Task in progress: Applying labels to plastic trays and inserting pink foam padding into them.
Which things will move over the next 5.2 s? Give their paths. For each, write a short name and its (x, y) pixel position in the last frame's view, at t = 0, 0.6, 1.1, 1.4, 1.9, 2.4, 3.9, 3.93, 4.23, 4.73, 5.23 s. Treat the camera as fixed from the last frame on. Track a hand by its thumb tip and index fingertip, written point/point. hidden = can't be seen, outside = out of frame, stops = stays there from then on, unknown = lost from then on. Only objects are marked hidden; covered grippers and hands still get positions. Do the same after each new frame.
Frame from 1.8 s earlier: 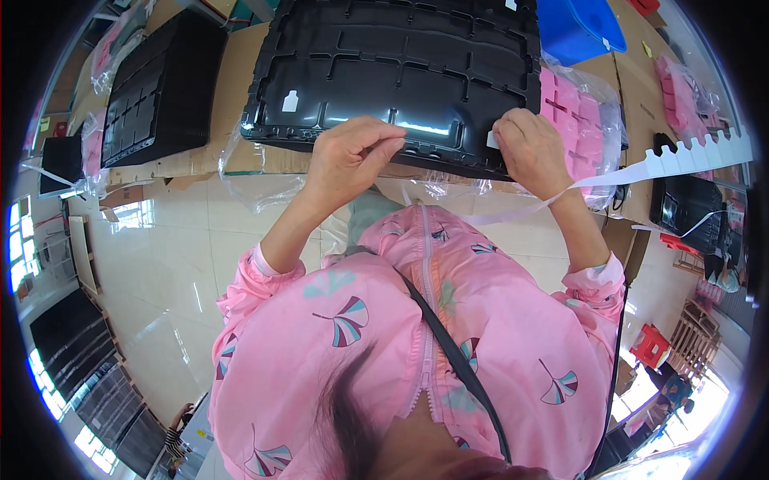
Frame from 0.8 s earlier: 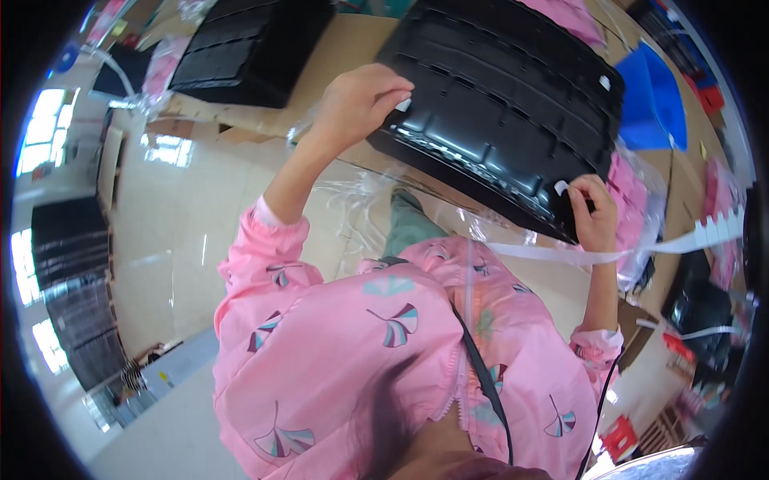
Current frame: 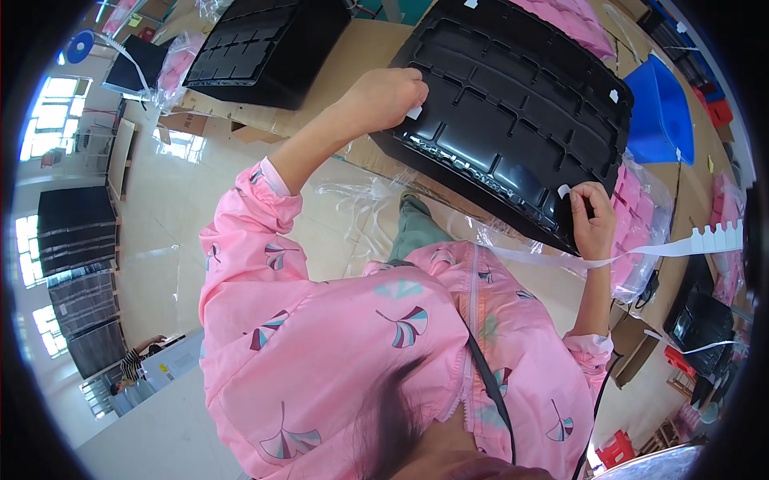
white label backing paper: (564, 191) (563, 192) (561, 189) (558, 153) (640, 160) hidden hidden hidden hidden hidden hidden
white label backing paper: (413, 112) (417, 112) (438, 125) (559, 152) (644, 161) hidden hidden hidden hidden hidden hidden
white label backing paper: (614, 96) (614, 96) (614, 96) (614, 96) (614, 96) hidden (612, 101) (613, 101) (612, 101) (612, 99) (598, 104)
left hand: (416, 100)/(412, 102) (412, 108)/(408, 105) (425, 124)/(424, 123) (554, 144)/(551, 144) (642, 153)/(637, 148) (670, 124)/(670, 121) (435, 13)/(436, 11) (436, 12)/(437, 10) unknown
right hand: (575, 193)/(577, 193) (574, 195)/(576, 193) (570, 191)/(571, 189) (564, 152)/(564, 151) (627, 177)/(635, 167) (615, 213)/(619, 206) (616, 101)/(616, 101) (616, 100)/(616, 100) (618, 101)/(616, 102) (616, 101)/(617, 105) (606, 119)/(607, 120)

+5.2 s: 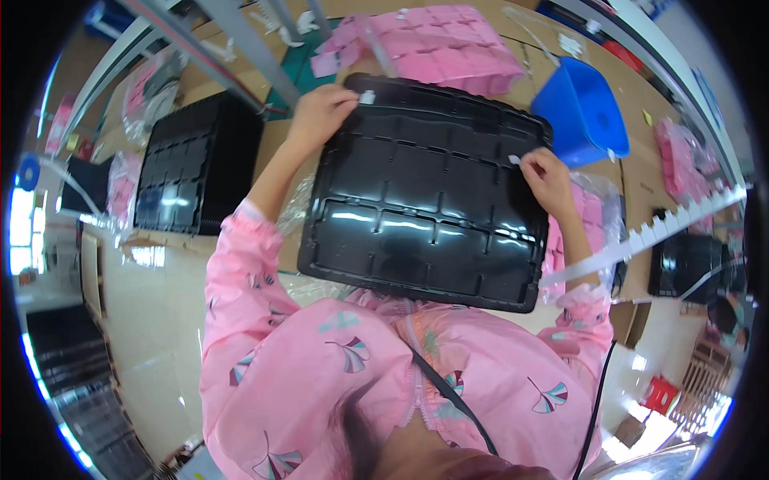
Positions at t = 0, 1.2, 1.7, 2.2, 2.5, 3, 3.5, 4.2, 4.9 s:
pink foam padding sheet: (583, 228) (583, 228) (583, 228) (583, 228) (583, 228) (583, 228) (583, 228) (577, 241) (613, 211)
white label backing paper: (514, 160) hidden (513, 160) (481, 140) (511, 144) hidden hidden hidden hidden
white label backing paper: (367, 97) (369, 100) (366, 104) (476, 139) (506, 142) hidden hidden hidden hidden
left hand: (354, 104)/(355, 97) (364, 96)/(362, 96) (359, 107)/(355, 106) (471, 137)/(471, 138) (503, 145)/(500, 142) (456, 178)/(457, 175) (410, 191)/(414, 185) (453, 199)/(457, 195) (553, 181)/(546, 175)

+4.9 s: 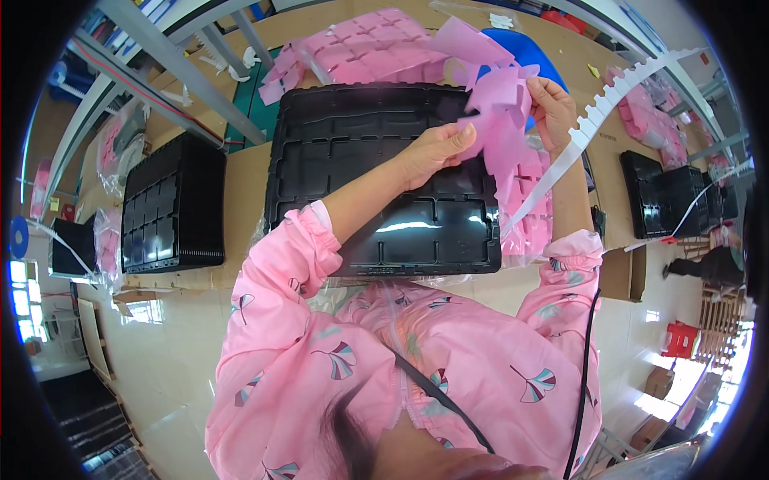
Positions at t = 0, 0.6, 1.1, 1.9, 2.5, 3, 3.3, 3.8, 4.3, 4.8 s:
pink foam padding sheet: (495, 108) (399, 114) (383, 128) (380, 170) (382, 176) (383, 174) (382, 171) (372, 173) stops
left hand: (476, 130)/(479, 134) (359, 129)/(364, 121) (318, 154)/(300, 118) (305, 211)/(294, 180) (350, 177)/(341, 132) unknown
right hand: (531, 82)/(523, 83) (460, 155)/(470, 108) (481, 173)/(472, 158) (479, 230)/(468, 216) (471, 238)/(461, 227) (470, 234)/(462, 223) (463, 240)/(461, 228) (458, 164)/(457, 144) (437, 123)/(443, 106) (435, 126)/(451, 103)

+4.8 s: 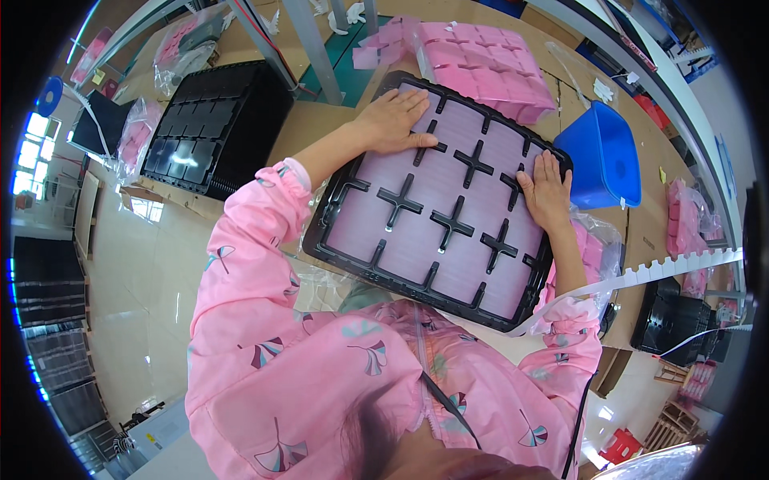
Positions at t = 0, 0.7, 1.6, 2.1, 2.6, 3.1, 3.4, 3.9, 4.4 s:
left hand: (430, 141)/(423, 99) (433, 161)/(408, 107) (426, 158)/(412, 99) (416, 156)/(407, 102) (366, 308)/(374, 236) (357, 303)/(361, 234) (349, 299)/(350, 232) (359, 294)/(352, 228) (359, 291)/(347, 225)
right hand: (520, 174)/(542, 157) (517, 185)/(548, 167) (509, 190)/(543, 169) (516, 204)/(542, 182) (482, 335)/(495, 302) (487, 327)/(496, 299) (496, 332)/(505, 305) (489, 321)/(498, 292) (496, 323)/(504, 296)

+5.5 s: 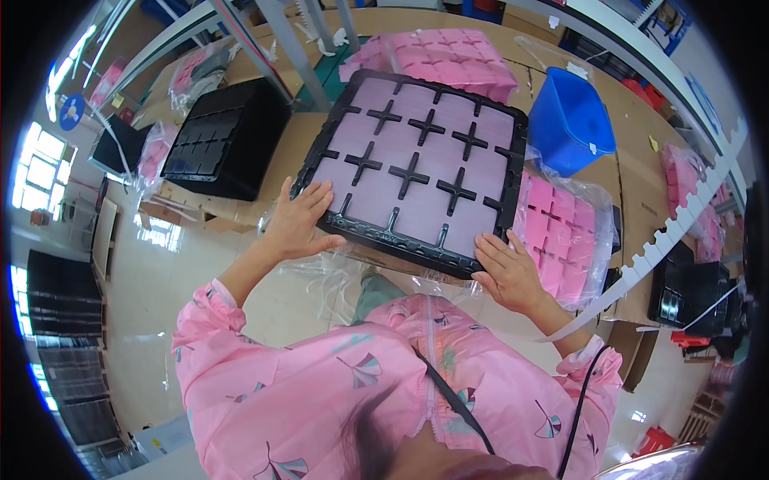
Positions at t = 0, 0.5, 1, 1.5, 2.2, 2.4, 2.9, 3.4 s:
black plastic tray: (415, 156) (415, 155) (396, 143) (170, 124) (207, 138) stops
pink foam padding sheet: (413, 154) (415, 153) (396, 140) hidden hidden hidden hidden hidden
left hand: (343, 244)/(326, 192) (358, 242)/(346, 196) (334, 189)/(347, 172) (153, 162)/(157, 160) (190, 158)/(194, 162) (196, 160)/(194, 171) (227, 148)/(212, 145) (334, 115)/(345, 101)
right hand: (475, 277)/(479, 251) (480, 273)/(483, 254) (494, 257)/(504, 221) (492, 206)/(503, 178) (460, 222)/(469, 205) (459, 221)/(467, 206) (514, 216)/(503, 208) (587, 256)/(559, 223)

